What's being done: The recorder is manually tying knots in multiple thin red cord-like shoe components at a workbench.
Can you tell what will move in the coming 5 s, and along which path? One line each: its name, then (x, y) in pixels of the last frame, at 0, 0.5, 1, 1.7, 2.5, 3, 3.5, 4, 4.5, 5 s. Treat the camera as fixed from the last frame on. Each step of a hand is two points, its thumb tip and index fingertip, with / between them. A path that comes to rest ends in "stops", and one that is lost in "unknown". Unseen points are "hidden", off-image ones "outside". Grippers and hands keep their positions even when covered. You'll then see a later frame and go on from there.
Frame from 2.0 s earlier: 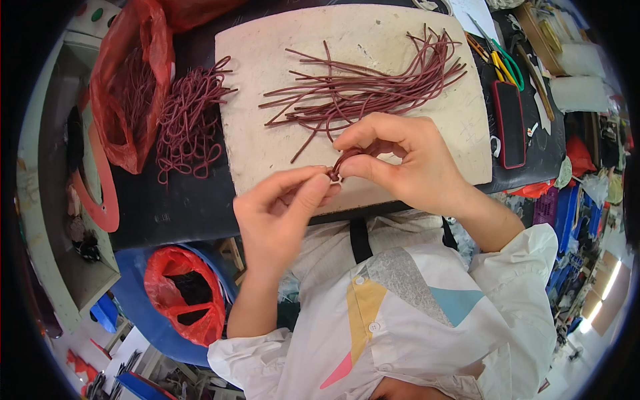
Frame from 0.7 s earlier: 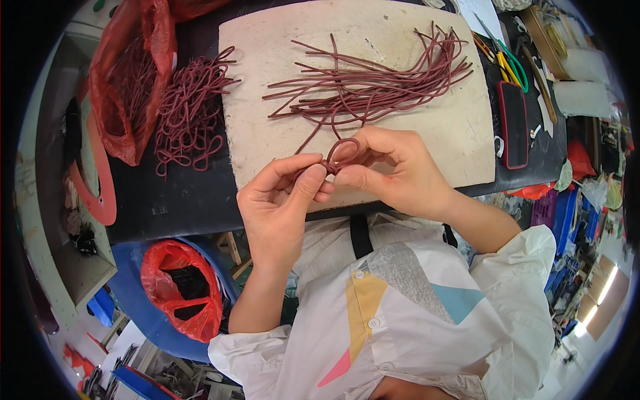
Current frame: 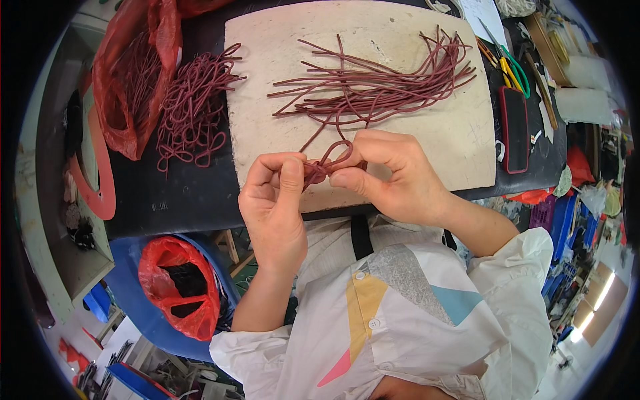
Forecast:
dark red cord: (322, 168) (328, 166) (357, 211) (351, 169) (350, 166) (349, 171) (337, 167) (337, 177) (359, 211) (350, 188)
left hand: (291, 162)/(300, 160) (299, 156)/(306, 151) (347, 210)/(352, 204) (326, 188)/(337, 176) (330, 188)/(340, 168) (324, 199)/(336, 177) (315, 172)/(324, 168) (319, 176)/(323, 165) (353, 210)/(353, 211) (340, 186)/(345, 188)
right hand: (340, 181)/(345, 173) (351, 150)/(342, 154) (361, 188)/(360, 204) (373, 157)/(369, 162) (349, 178)/(347, 169) (349, 182)/(348, 180) (355, 154)/(347, 158) (362, 157)/(352, 158) (358, 197)/(361, 201) (355, 179)/(352, 181)

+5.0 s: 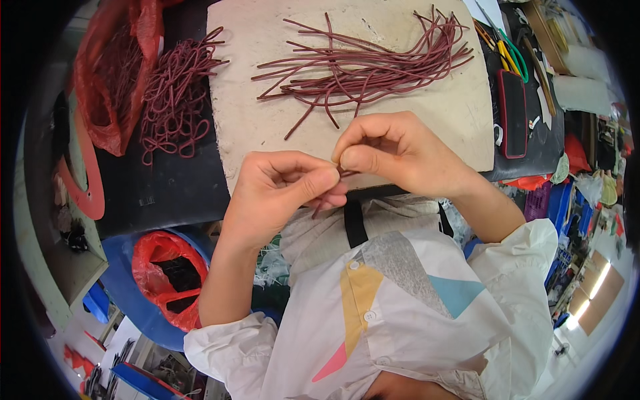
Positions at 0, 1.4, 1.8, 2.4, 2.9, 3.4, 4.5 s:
dark red cord: hidden (303, 44) (322, 74) (320, 80) (341, 62) (323, 110) (341, 167)
left hand: (331, 172)/(336, 173) (263, 58)/(276, 49) (306, 79)/(298, 56) (280, 93)/(268, 77) (307, 104)/(297, 82) (329, 123)/(327, 108) (335, 178)/(334, 162)
right hand: (347, 163)/(343, 166) (342, 67)/(332, 50) (339, 82)/(330, 72) (375, 80)/(378, 77) (394, 72)/(381, 65) (345, 94)/(355, 55) (348, 158)/(349, 155)

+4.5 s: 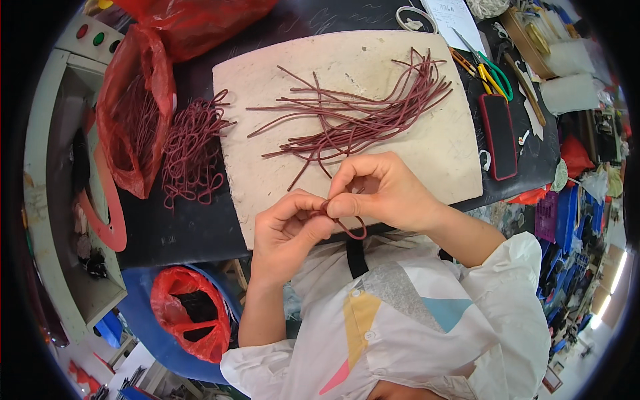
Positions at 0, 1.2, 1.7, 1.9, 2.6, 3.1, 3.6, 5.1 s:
dark red cord: (332, 213) (323, 189) (317, 192) (316, 189) (323, 198) (327, 198) (317, 189) (315, 193)
left hand: (329, 222)/(327, 209) (293, 199)/(299, 188) (293, 192)/(292, 182) (306, 202)/(299, 193) (308, 194)/(309, 185) (313, 196)/(311, 188) (304, 192)/(302, 181) (300, 195)/(301, 186)
right hand: (335, 206)/(337, 203) (351, 191)/(346, 185) (346, 198)/(341, 190) (348, 165)/(344, 155) (337, 185)/(330, 172) (339, 186)/(327, 174) (332, 196)/(330, 186) (331, 198)/(332, 190)

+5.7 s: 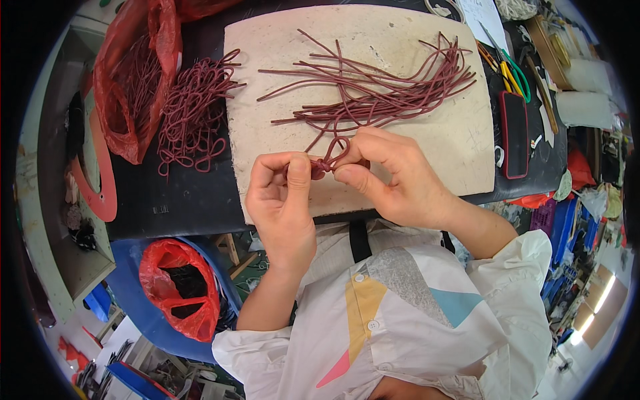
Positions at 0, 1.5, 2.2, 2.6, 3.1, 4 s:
dark red cord: (324, 165) (355, 185) (350, 172) (310, 173) hidden hidden
dark red cord: hidden hidden hidden hidden (350, 125) (335, 126)
left hand: (300, 161)/(303, 161) (335, 200)/(342, 175) (321, 179)/(322, 163) (295, 178)/(288, 163) (300, 141)/(305, 117) (327, 133)/(319, 106)
right hand: (345, 175)/(354, 170) (369, 181)/(372, 174) (368, 160)/(359, 158) (366, 158)/(366, 148) (373, 128)/(374, 122) (348, 137)/(338, 126)

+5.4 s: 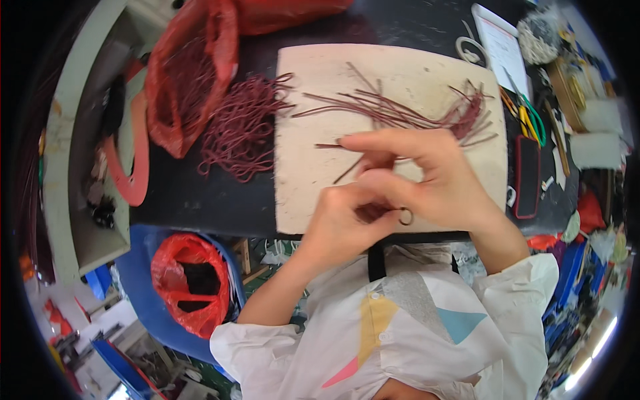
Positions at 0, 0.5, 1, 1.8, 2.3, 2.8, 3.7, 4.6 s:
dark red cord: (398, 213) (371, 175) (383, 218) (375, 200) (369, 186) (376, 202) (370, 187) (358, 193)
left hand: (395, 214)/(390, 207) (357, 180)/(359, 173) (374, 224)/(376, 214) (364, 213)/(354, 198) (355, 199)/(354, 187) (360, 197)/(365, 189) (356, 189)/(357, 176) (332, 181)/(339, 182)
right hand: (372, 181)/(360, 146) (379, 189)/(381, 182) (383, 210)/(382, 203) (394, 206)/(390, 199) (402, 180)/(398, 169) (388, 193)/(385, 177) (382, 199)/(380, 186) (378, 205)/(380, 198)

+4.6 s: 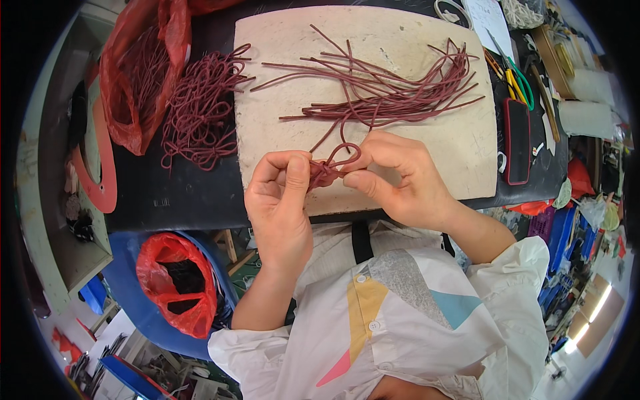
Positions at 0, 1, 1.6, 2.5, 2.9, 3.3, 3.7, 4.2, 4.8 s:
dark red cord: (328, 170) (347, 168) (346, 187) (357, 176) (356, 170) (349, 171) (351, 172) (348, 170) (353, 202)
left hand: (296, 159)/(305, 159) (339, 190)/(337, 164) (335, 187)/(338, 180) (339, 193)/(348, 177) (342, 197)/(350, 176) (331, 182)/(343, 173) (335, 185)/(331, 164) (298, 162)/(317, 152) (347, 210)/(349, 199)
right hand: (354, 181)/(354, 173) (361, 167)/(355, 162) (358, 179)/(353, 178) (361, 185)/(355, 173) (359, 176)/(353, 175) (358, 172)/(348, 167) (369, 153)/(359, 162) (370, 147)/(361, 154) (360, 193)/(352, 181)

